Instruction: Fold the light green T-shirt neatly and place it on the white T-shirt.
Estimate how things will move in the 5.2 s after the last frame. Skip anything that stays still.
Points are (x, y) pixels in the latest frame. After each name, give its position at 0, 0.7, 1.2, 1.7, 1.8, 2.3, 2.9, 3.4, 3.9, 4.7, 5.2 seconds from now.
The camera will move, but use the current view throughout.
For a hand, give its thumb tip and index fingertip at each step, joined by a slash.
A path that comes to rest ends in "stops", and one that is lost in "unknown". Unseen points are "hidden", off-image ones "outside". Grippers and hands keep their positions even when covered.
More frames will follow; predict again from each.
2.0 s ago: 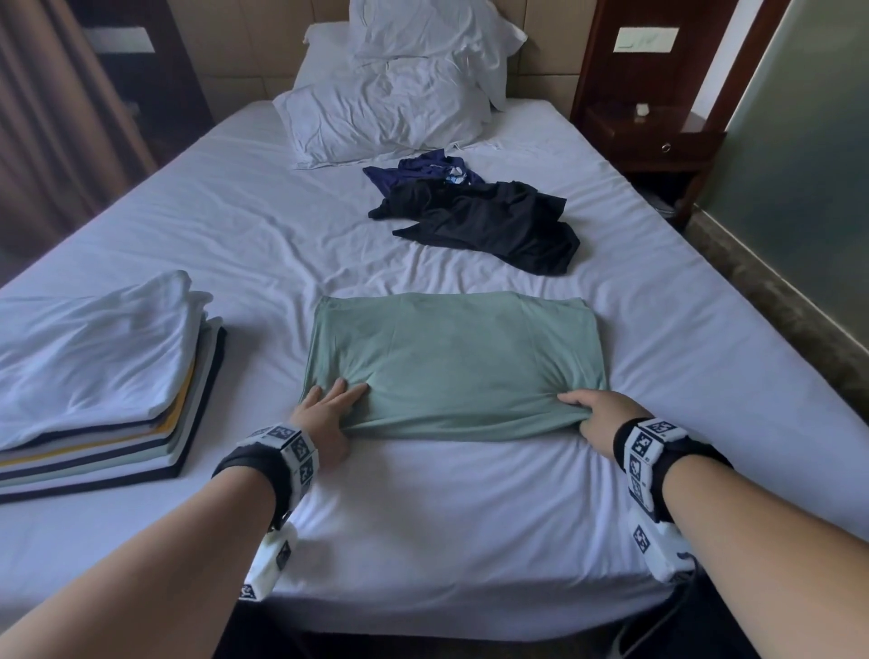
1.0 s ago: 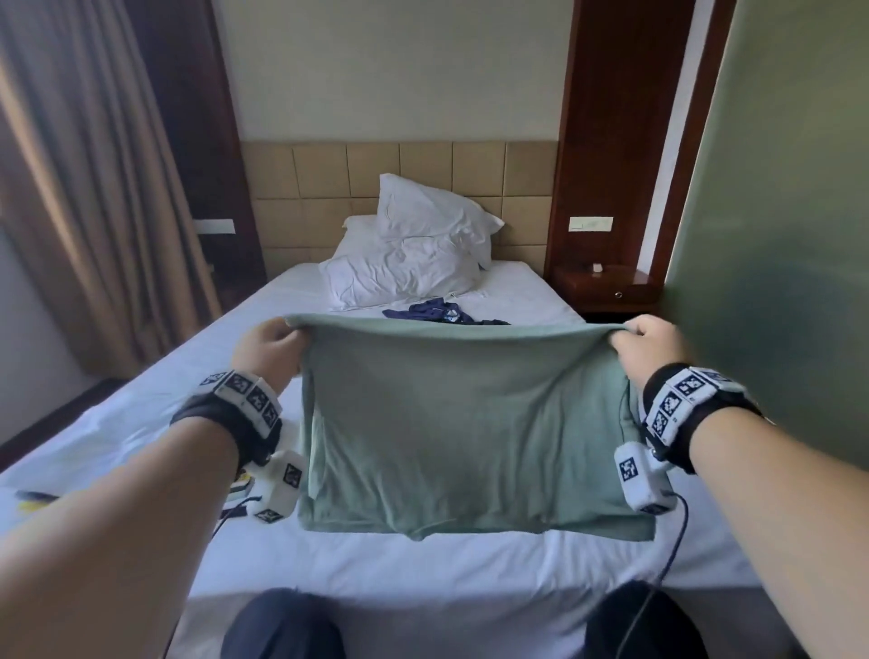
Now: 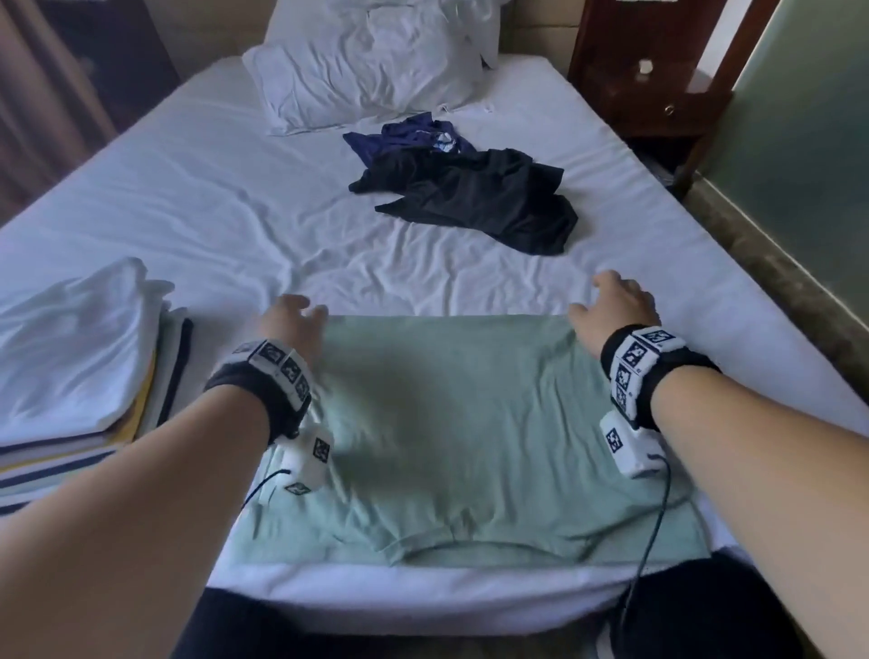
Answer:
light green T-shirt: (459, 432) (456, 431) (456, 431) (456, 431) (456, 431) (456, 432) (467, 433) (380, 403) (383, 403) (375, 453) (429, 510)
left hand: (335, 313)/(328, 317) (401, 379)/(371, 344) (412, 339)/(403, 332) (471, 379)/(463, 367) (473, 379)/(464, 368) (487, 368)/(466, 366) (463, 348)/(462, 357) (284, 430)/(283, 456) (270, 436)/(261, 451) (401, 413)/(387, 377) (325, 504)/(515, 472)
right hand: (571, 308)/(590, 291) (501, 387)/(537, 352) (639, 376)/(628, 375) (645, 391)/(641, 387) (659, 386)/(655, 381) (620, 445)/(644, 442) (590, 429)/(572, 407) (250, 458)/(285, 404) (279, 461)/(297, 399) (371, 432)/(380, 339) (555, 446)/(542, 412)

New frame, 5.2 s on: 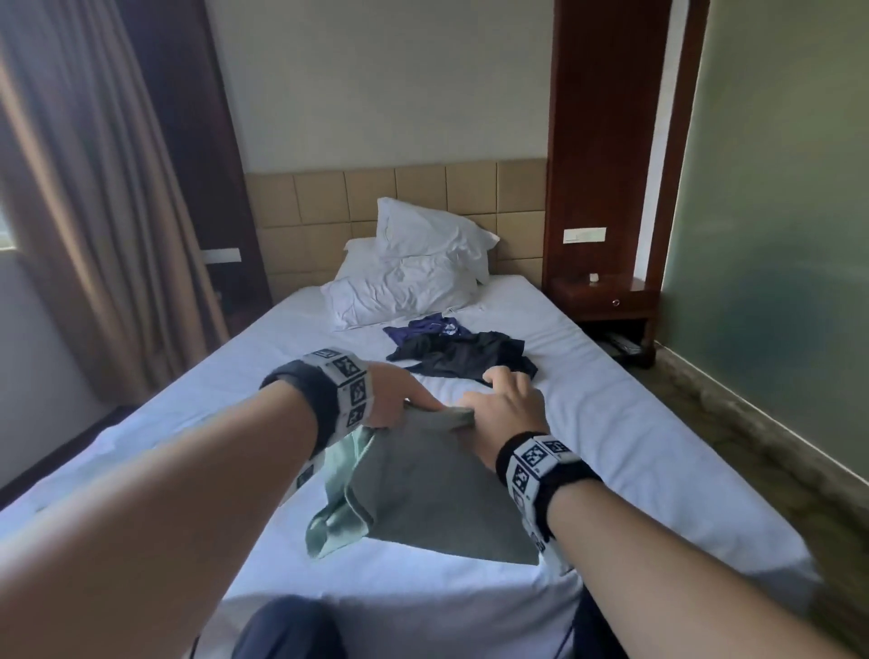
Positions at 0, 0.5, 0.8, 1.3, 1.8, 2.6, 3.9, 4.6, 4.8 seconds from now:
light green T-shirt: (428, 486) (441, 432) (442, 424) (433, 488) (442, 497) (336, 434) (188, 452) (191, 463) (191, 463)
left hand: (391, 408)/(449, 413) (363, 376)/(386, 370) (348, 358)/(352, 358) (366, 426)/(353, 420) (369, 489)/(351, 511) (234, 405)/(237, 411) (64, 479)/(51, 470) (168, 472)/(158, 447) (169, 471)/(160, 447)
right hand: (469, 418)/(468, 413) (529, 375)/(519, 364) (505, 381)/(515, 363) (514, 434)/(510, 424) (499, 491)/(533, 500) (379, 385)/(375, 393) (233, 471)/(243, 467) (200, 447)/(206, 427) (201, 449)/(207, 430)

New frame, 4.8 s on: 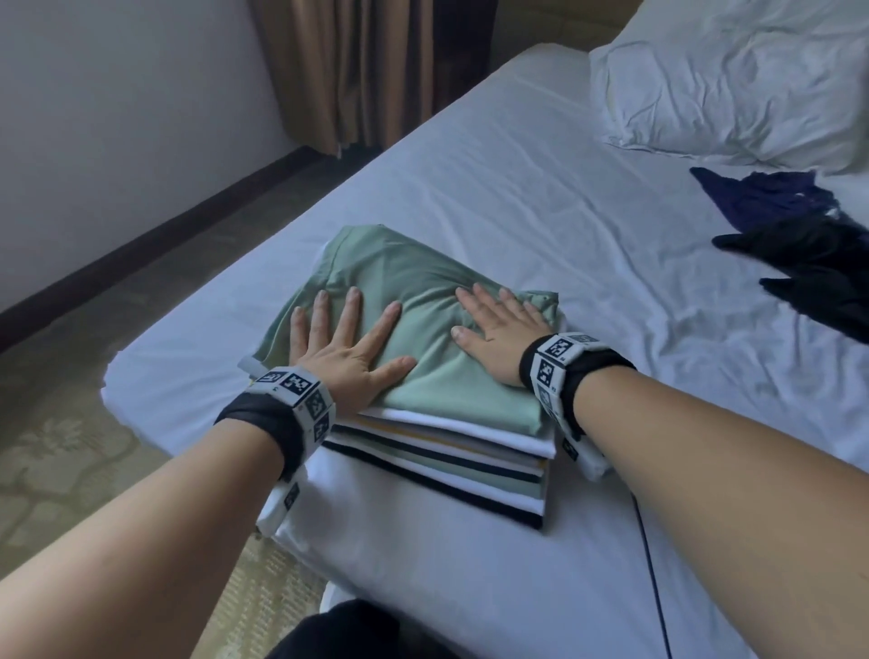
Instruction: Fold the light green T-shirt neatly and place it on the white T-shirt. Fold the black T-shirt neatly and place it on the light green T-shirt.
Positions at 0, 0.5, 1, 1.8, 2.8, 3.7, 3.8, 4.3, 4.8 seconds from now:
black T-shirt with white chest print: (828, 292) (828, 292) (828, 292) (828, 292) (830, 477) (864, 505) (821, 506) (717, 513) (727, 528)
left hand: (413, 358)/(399, 302) (432, 366)/(459, 301) (436, 367)/(458, 298) outside/(854, 431) outside unknown
right hand: (454, 329)/(460, 290) (455, 334)/(463, 293) (481, 327)/(487, 277) outside outside unknown

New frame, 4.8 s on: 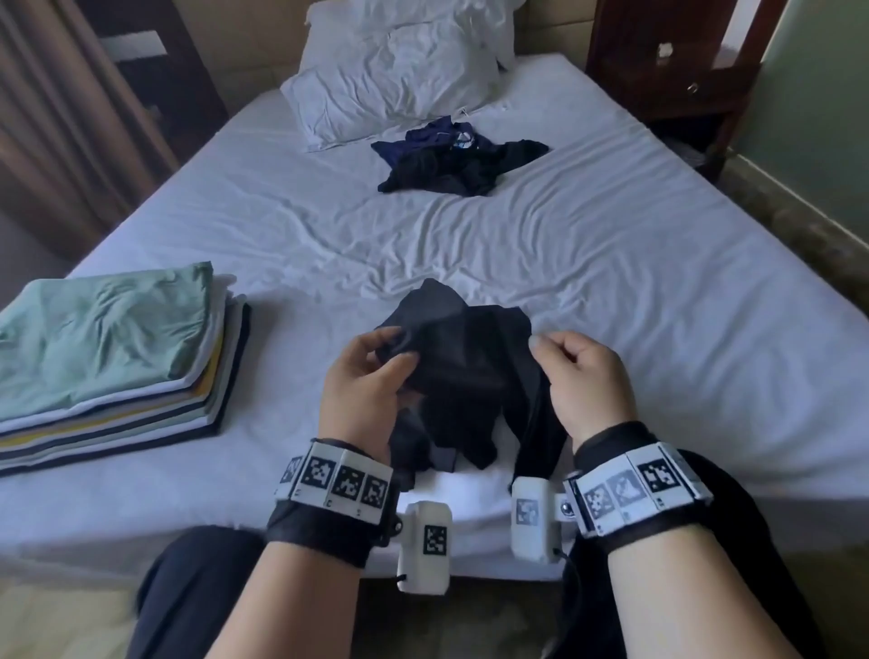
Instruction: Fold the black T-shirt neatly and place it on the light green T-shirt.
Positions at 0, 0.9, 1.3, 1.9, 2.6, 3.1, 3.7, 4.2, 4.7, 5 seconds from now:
black T-shirt with white chest print: (464, 378) (447, 291) (460, 123) (442, 293) (508, 289) (500, 69) (469, 291) (489, 361) (480, 304) outside
left hand: (416, 358)/(410, 336) (384, 113)/(382, 99) outside unknown
right hand: (536, 335)/(537, 360) (508, 166)/(508, 156) outside unknown

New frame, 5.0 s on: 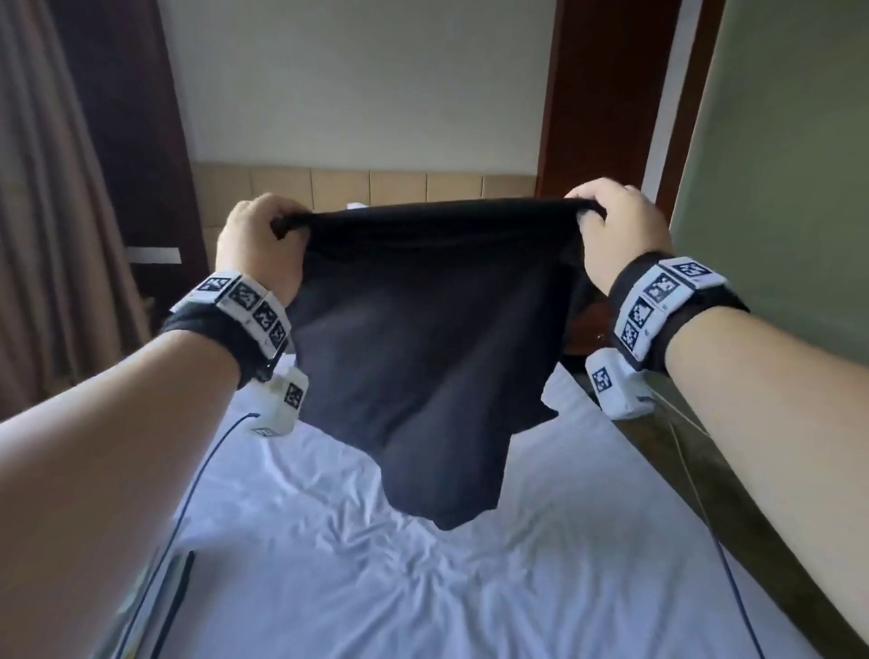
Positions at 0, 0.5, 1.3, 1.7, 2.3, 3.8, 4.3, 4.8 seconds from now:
black T-shirt with white chest print: (434, 347) (422, 526) (422, 555) outside outside (460, 590) (472, 605) (473, 589)
left hand: (298, 233)/(307, 215) (298, 550)/(309, 540) (288, 627)/(276, 635) outside outside (490, 524)/(444, 485) (478, 461)/(474, 461) (502, 466)/(488, 457)
right hand: (592, 212)/(568, 201) (531, 542)/(533, 552) (571, 576)/(581, 592) outside outside (545, 447)/(546, 455) (586, 504)/(587, 509) (597, 492)/(594, 502)

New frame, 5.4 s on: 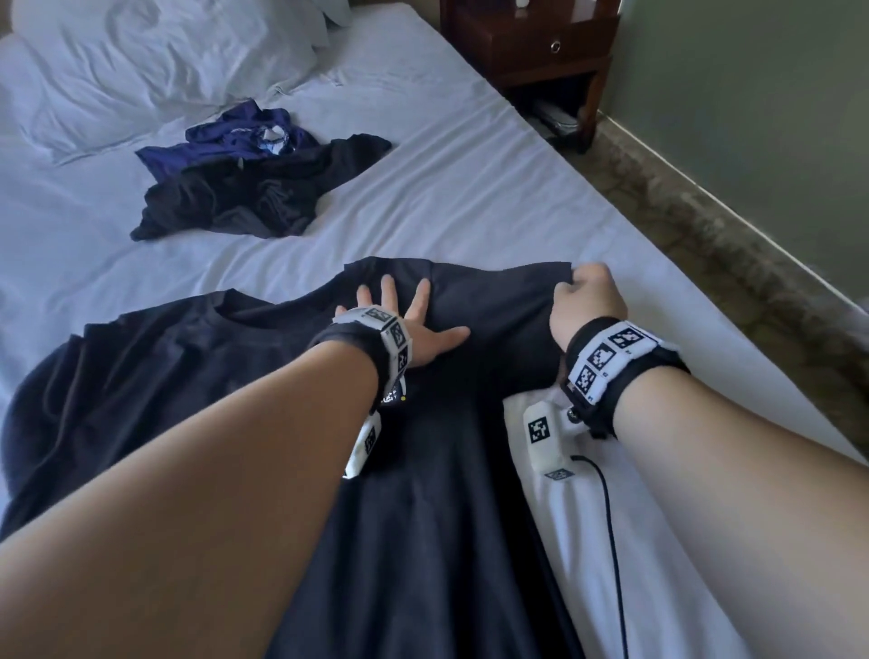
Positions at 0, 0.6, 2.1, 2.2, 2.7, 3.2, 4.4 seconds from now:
black T-shirt with white chest print: (367, 496) (347, 496) (276, 498) (277, 500) (250, 506) (237, 508) (263, 512)
left hand: (467, 333)/(425, 284) (326, 287)/(333, 279) outside outside outside outside (69, 461)/(78, 420)
right hand: (567, 281)/(570, 274) (464, 342)/(507, 299) (218, 302)/(247, 298) (221, 296)/(244, 294) (105, 397)/(150, 331) (29, 427)/(42, 375) (123, 358)/(163, 317)

